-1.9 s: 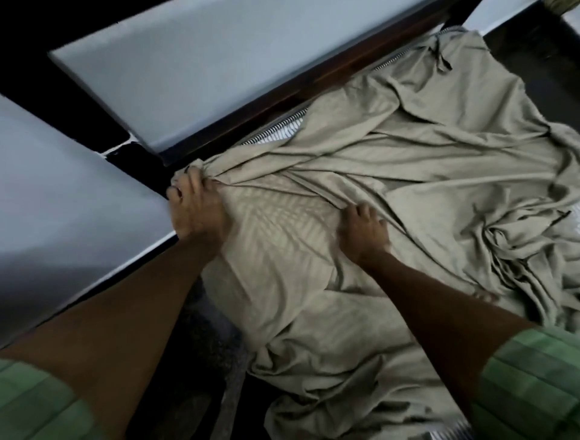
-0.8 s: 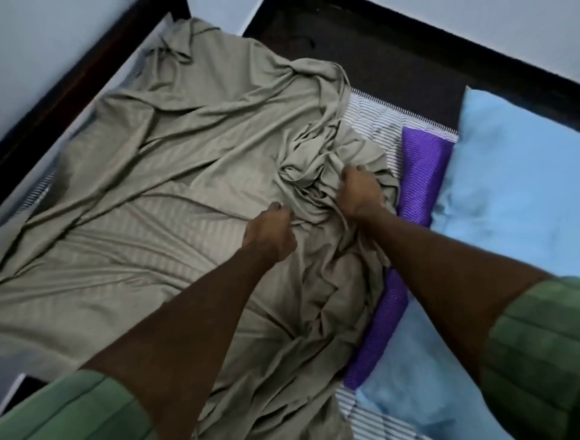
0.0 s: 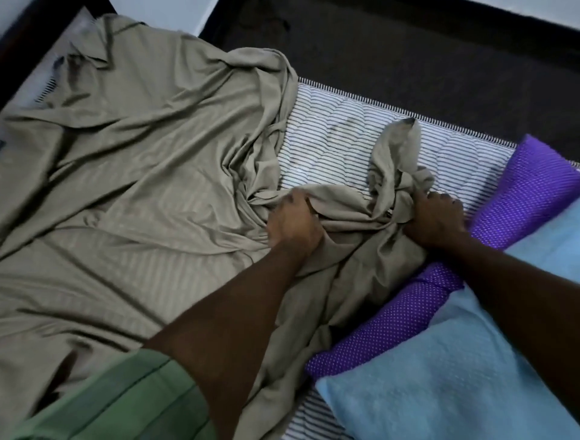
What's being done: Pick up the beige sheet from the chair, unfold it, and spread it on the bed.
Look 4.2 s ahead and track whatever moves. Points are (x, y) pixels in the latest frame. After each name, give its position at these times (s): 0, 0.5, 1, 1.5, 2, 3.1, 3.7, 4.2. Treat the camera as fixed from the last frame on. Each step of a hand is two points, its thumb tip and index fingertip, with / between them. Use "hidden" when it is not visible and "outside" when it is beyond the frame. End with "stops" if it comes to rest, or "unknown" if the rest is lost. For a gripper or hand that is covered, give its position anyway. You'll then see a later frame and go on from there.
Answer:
beige sheet: (172, 200) (185, 177) (219, 168) (226, 210) (200, 300) (210, 377) (248, 392) (287, 365)
left hand: (315, 215)/(301, 193) (359, 179)/(352, 161) (356, 193)/(337, 169) (305, 263)/(299, 258) (293, 428)/(278, 380) outside outside/(337, 438) outside
right hand: (402, 226)/(419, 198) (363, 175)/(372, 166) (379, 179)/(386, 153) (327, 281)/(331, 275) (317, 372)/(319, 344) outside/(314, 429) outside outside

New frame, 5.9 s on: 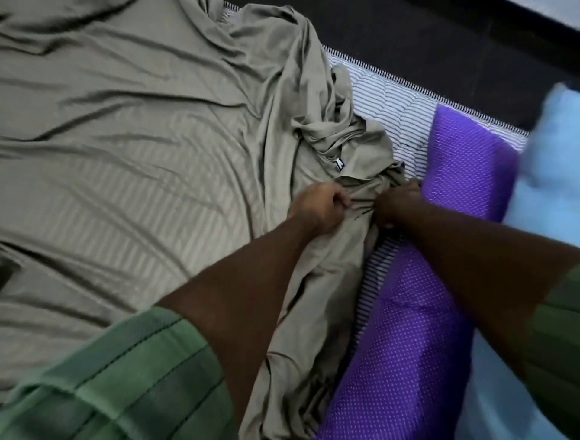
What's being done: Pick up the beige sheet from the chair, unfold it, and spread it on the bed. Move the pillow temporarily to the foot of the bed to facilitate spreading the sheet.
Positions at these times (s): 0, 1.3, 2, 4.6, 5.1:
beige sheet: (163, 172) (223, 170) (304, 174) (96, 127) (96, 127)
light blue pillow: (544, 227) (544, 227) (544, 227) (567, 362) (391, 313)
purple dotted pillow: (430, 290) (430, 290) (430, 290) hidden outside
left hand: (338, 207)/(347, 205) (400, 229)/(384, 235) (510, 226)/(476, 210) (485, 335)/(439, 295) (200, 291)/(190, 293)
right hand: (378, 210)/(381, 204) (407, 189)/(413, 173) (513, 192)/(495, 179) outside outside/(495, 320)

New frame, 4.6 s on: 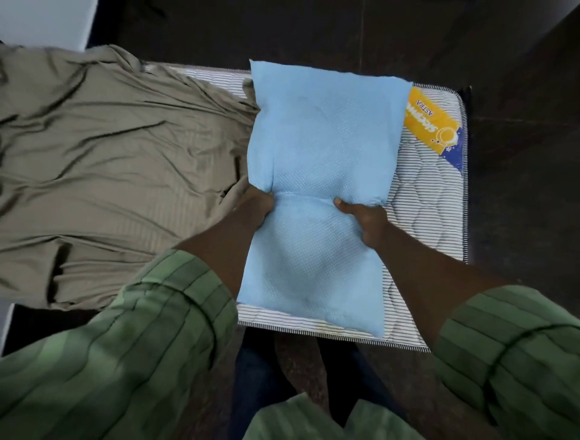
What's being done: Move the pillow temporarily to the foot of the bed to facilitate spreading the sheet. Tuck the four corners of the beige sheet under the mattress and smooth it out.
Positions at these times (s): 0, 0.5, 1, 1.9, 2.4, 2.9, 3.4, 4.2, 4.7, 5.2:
beige sheet: (113, 172) (113, 172) (113, 172) (219, 198) (231, 224) (251, 270) (283, 286) (348, 293) (347, 286) (330, 267)
light blue pillow: (317, 195) (187, 184) (114, 176) (153, 283) stops
purple dotted pillow: hidden (293, 112) (219, 124) (136, 248) stops
left hand: (270, 192)/(258, 184) (131, 193)/(133, 199) (48, 184)/(48, 183) (248, 275)/(237, 255) (278, 271)/(281, 276) (318, 325)/(322, 330) (390, 321)/(381, 326) (458, 316)/(432, 307) (457, 300)/(440, 306) (404, 244)/(404, 246)
right hand: (331, 204)/(340, 201) (193, 187)/(232, 175) (136, 182)/(178, 187) (253, 255)/(251, 251) (284, 269)/(279, 259) (342, 313)/(328, 299) (381, 280)/(382, 267) (447, 290)/(445, 290) (436, 280)/(423, 268) (401, 228)/(387, 229)

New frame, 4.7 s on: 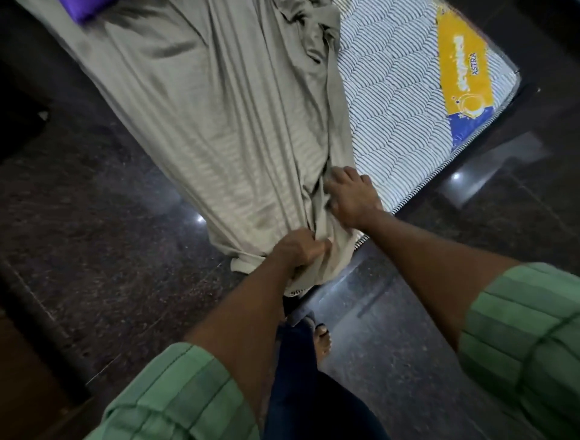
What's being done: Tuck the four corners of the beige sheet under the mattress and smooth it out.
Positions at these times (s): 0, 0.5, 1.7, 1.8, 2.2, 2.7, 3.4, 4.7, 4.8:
beige sheet: (231, 113) (235, 80) (306, 76) (324, 59) (386, 59) (449, 28) (432, 26) outside outside
left hand: (331, 238)/(313, 243) (329, 136)/(328, 142) (418, 95)/(404, 103) (429, 91)/(419, 94) (516, 104)/(475, 95) (543, 108)/(525, 114) (511, 46)/(491, 51) outside outside
right hand: (330, 203)/(328, 186) (342, 130)/(330, 126) (402, 56)/(396, 56) (441, 69)/(434, 68) (495, 71)/(496, 65) (535, 87)/(527, 85) (501, 33)/(491, 23) outside outside

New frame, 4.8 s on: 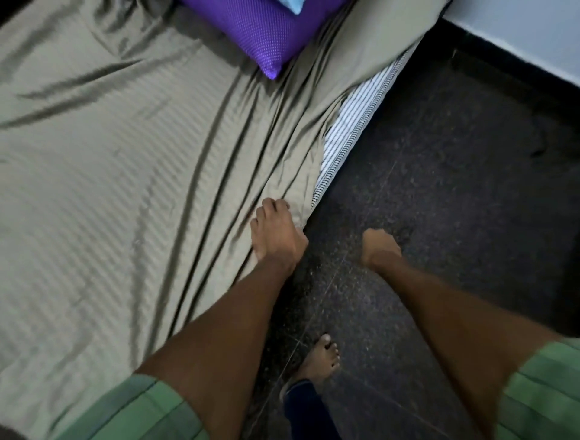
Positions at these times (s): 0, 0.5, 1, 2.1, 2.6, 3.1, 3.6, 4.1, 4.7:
beige sheet: (145, 172) (171, 163) (203, 156) (277, 95) outside outside outside outside outside
left hand: (296, 229)/(283, 209) (316, 216)/(302, 204) (383, 223)/(365, 215) (384, 61)/(385, 60) (413, 13)/(409, 14) outside outside outside outside
right hand: (368, 250)/(368, 246) (317, 186)/(331, 186) (334, 156)/(346, 161) (402, 61)/(403, 73) (429, 50)/(433, 58) outside outside outside outside

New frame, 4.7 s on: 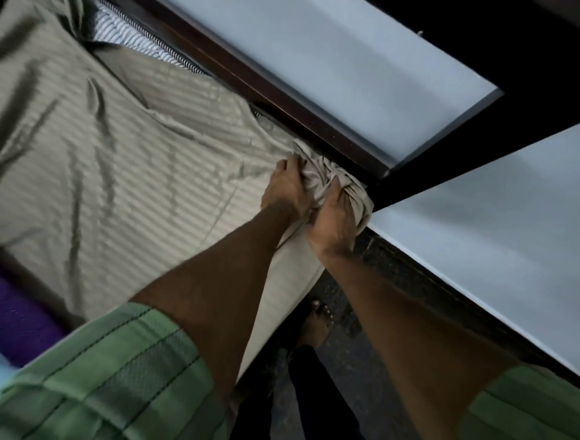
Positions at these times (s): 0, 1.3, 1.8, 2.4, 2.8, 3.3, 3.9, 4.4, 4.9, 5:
beige sheet: (145, 181) (110, 148) (103, 137) (87, 127) (55, 113) (152, 151) (125, 129) (117, 127) (118, 119) (115, 118)
left hand: (310, 193)/(299, 159) (203, 96)/(215, 115) (161, 74)/(162, 84) (158, 88)/(134, 72) (86, 33)/(69, 39) (93, 32)/(100, 40) (67, 58)/(41, 37) (53, 45)/(36, 31) (55, 73)/(8, 41) (50, 71)/(22, 44)
right hand: (312, 215)/(339, 178) (255, 124)/(257, 121) (237, 120)/(229, 88) (163, 85)/(167, 73) (154, 87)/(137, 49) (137, 84)/(132, 68) (96, 45)/(102, 27) (94, 46)/outside (60, 18)/(51, 3) (59, 16)/(57, 6)

